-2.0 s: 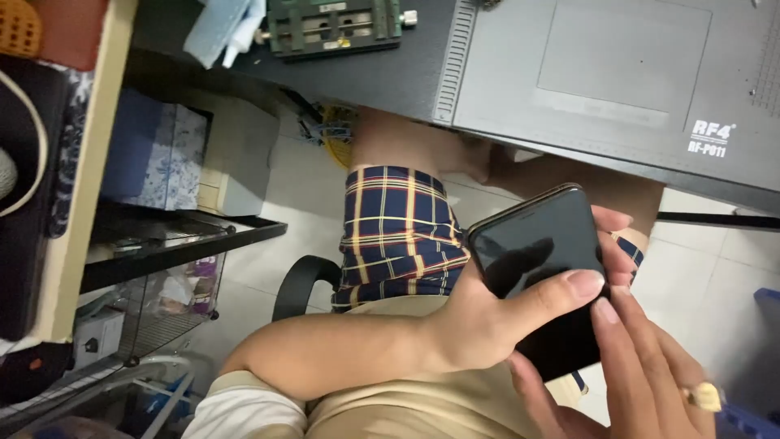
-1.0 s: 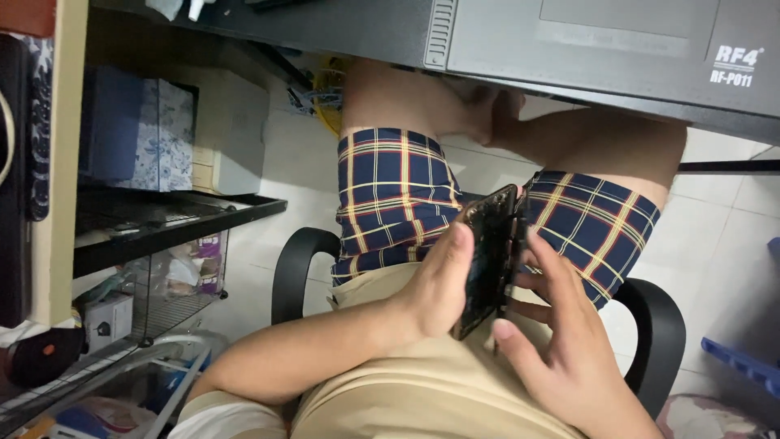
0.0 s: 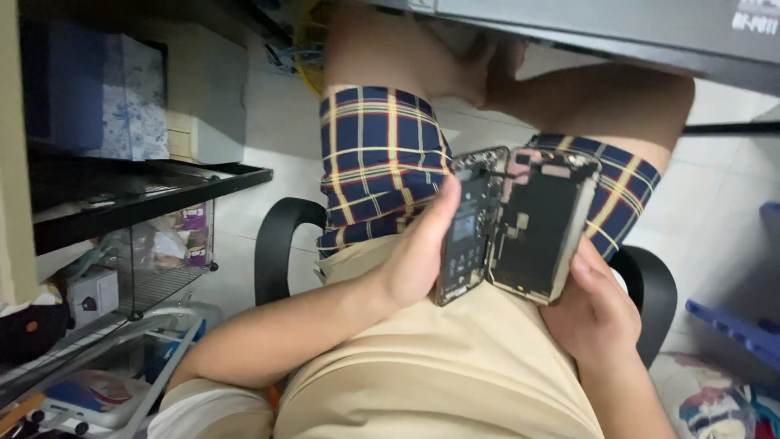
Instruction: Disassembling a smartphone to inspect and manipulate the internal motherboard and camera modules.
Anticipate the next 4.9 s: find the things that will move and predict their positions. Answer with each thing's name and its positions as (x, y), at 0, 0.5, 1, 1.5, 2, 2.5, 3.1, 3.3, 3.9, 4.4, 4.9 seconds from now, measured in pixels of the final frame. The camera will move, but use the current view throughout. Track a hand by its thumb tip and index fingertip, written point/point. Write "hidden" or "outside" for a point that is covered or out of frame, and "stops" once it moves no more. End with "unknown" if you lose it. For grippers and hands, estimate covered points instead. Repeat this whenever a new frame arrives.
gold iPhone with black screen: (506, 223) (506, 219) (517, 218) (526, 248) (529, 249) (512, 205) (493, 217) (496, 229) (497, 247) (496, 255) (500, 249)
left hand: (450, 176)/(509, 171) (443, 163)/(507, 173) (433, 150)/(503, 170) (449, 164)/(524, 198) (448, 169)/(525, 204) (433, 149)/(505, 171) (467, 219)/(507, 169) (458, 245)/(534, 200) (447, 272)/(513, 173) (477, 303)/(513, 168) (507, 281)/(524, 171)
right hand: (575, 262)/(540, 208) (584, 257)/(538, 210) (608, 207)/(610, 207) (564, 185)/(593, 141) (543, 208)/(561, 168) (613, 261)/(558, 195) (491, 304)/(517, 221) (480, 305)/(520, 233) (471, 303)/(508, 244) (477, 304)/(508, 251) (476, 297)/(514, 243)

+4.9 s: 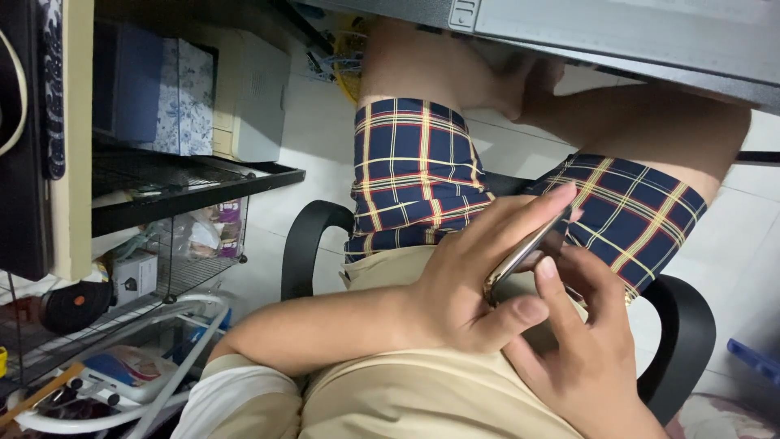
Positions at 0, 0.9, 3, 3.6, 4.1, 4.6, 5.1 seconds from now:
gold iPhone with black screen: (530, 271) (544, 256) (641, 326) (632, 361) (612, 349) (608, 355) (604, 324)
left hand: (537, 305)/(561, 195) (547, 268)/(582, 191) (546, 329)/(580, 291) (545, 347)/(575, 321) (581, 373)/(596, 327) (543, 362)/(566, 315) (504, 282)/(519, 263)
right hand: (501, 316)/(545, 266) (514, 303)/(551, 262) (625, 336)/(613, 349) (662, 404)/(691, 315) (606, 366)/(608, 331) (663, 400)/(642, 341) (692, 389)/(658, 323)

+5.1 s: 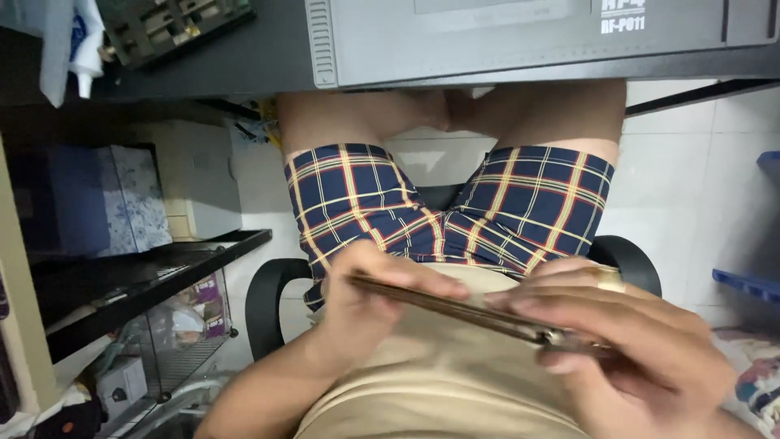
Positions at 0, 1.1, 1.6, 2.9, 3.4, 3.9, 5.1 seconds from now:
gold iPhone with black screen: (475, 317) (470, 357) (474, 370) (487, 362) (493, 352) (509, 343) (506, 228)
left hand: (391, 303)/(406, 281) (459, 370)/(457, 347) (480, 383)/(456, 358) (473, 380)/(468, 349) (472, 366)/(466, 341) (484, 362)/(482, 329) (465, 266)/(460, 187)
right hand: (540, 356)/(517, 303) (496, 376)/(491, 340) (488, 380)/(489, 368) (492, 386)/(488, 344) (502, 380)/(504, 329) (526, 369)/(527, 325) (617, 219)/(544, 182)

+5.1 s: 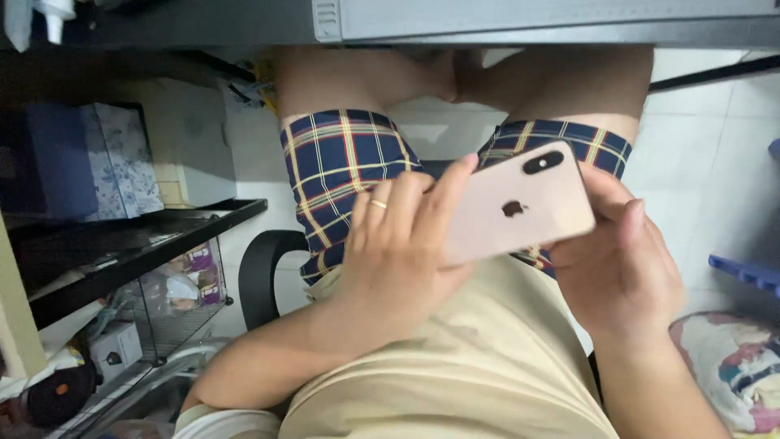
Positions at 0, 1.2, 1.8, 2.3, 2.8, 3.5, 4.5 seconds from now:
gold iPhone with black screen: (512, 209) (440, 222) (460, 247) (467, 254) (464, 244) (513, 330) (514, 317)
left hand: (465, 247)/(465, 161) (437, 191)/(496, 191) (453, 195)/(494, 216) (459, 207)/(505, 228) (448, 269)/(484, 288) (484, 391)/(523, 373) (533, 356)/(530, 322)
right hand: (637, 203)/(557, 160) (576, 273)/(565, 225) (482, 301)/(493, 278) (493, 302)/(500, 277) (527, 379)/(500, 342) (560, 329)/(545, 290) (575, 291)/(549, 268)

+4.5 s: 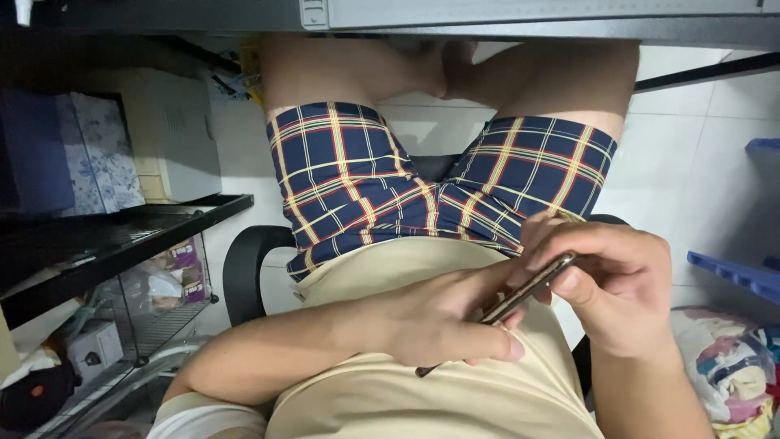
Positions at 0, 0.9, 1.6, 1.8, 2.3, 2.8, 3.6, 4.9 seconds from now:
gold iPhone with black screen: (502, 311) (407, 270) (487, 241) (497, 254) (513, 319) (532, 298) (485, 303) (468, 231)
left hand: (520, 350)/(517, 316) (445, 337)/(487, 258) (457, 222)/(462, 201) (473, 257)/(480, 230) (495, 343)/(500, 299) (493, 309)/(497, 292) (455, 291)/(437, 289) (458, 239)/(439, 266)
right hand: (562, 284)/(536, 262) (492, 304)/(497, 299) (547, 231)/(538, 223) (549, 260)/(549, 238) (554, 325)/(538, 295) (572, 289)/(587, 263) (533, 304)/(523, 276) (502, 248)/(489, 287)

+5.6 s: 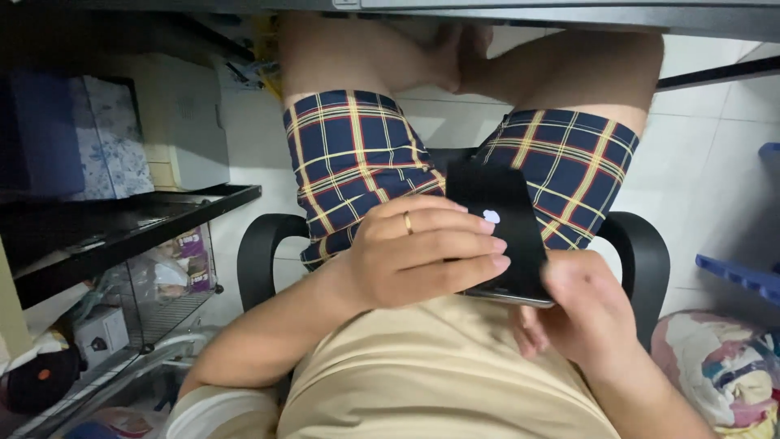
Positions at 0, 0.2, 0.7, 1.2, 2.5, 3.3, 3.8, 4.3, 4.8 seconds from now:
gold iPhone with black screen: (497, 232) (505, 256) (511, 285) (511, 291) (515, 298) (530, 294) (568, 331) (519, 248) outside
left hand: (488, 261)/(504, 262) (489, 284)/(510, 274) (528, 317)/(532, 323) (537, 329)/(529, 337) (527, 385)/(529, 385) (518, 376)/(553, 368) (548, 368)/(555, 321) (506, 266)/(530, 226) outside/(497, 28)
right hand: (544, 271)/(540, 334) (589, 299)/(582, 317) (556, 359)/(588, 340) (564, 379)/(592, 352) (617, 415)/(600, 386) (560, 290)/(540, 249) (546, 355)/(545, 289) (511, 260)/(503, 236) outside

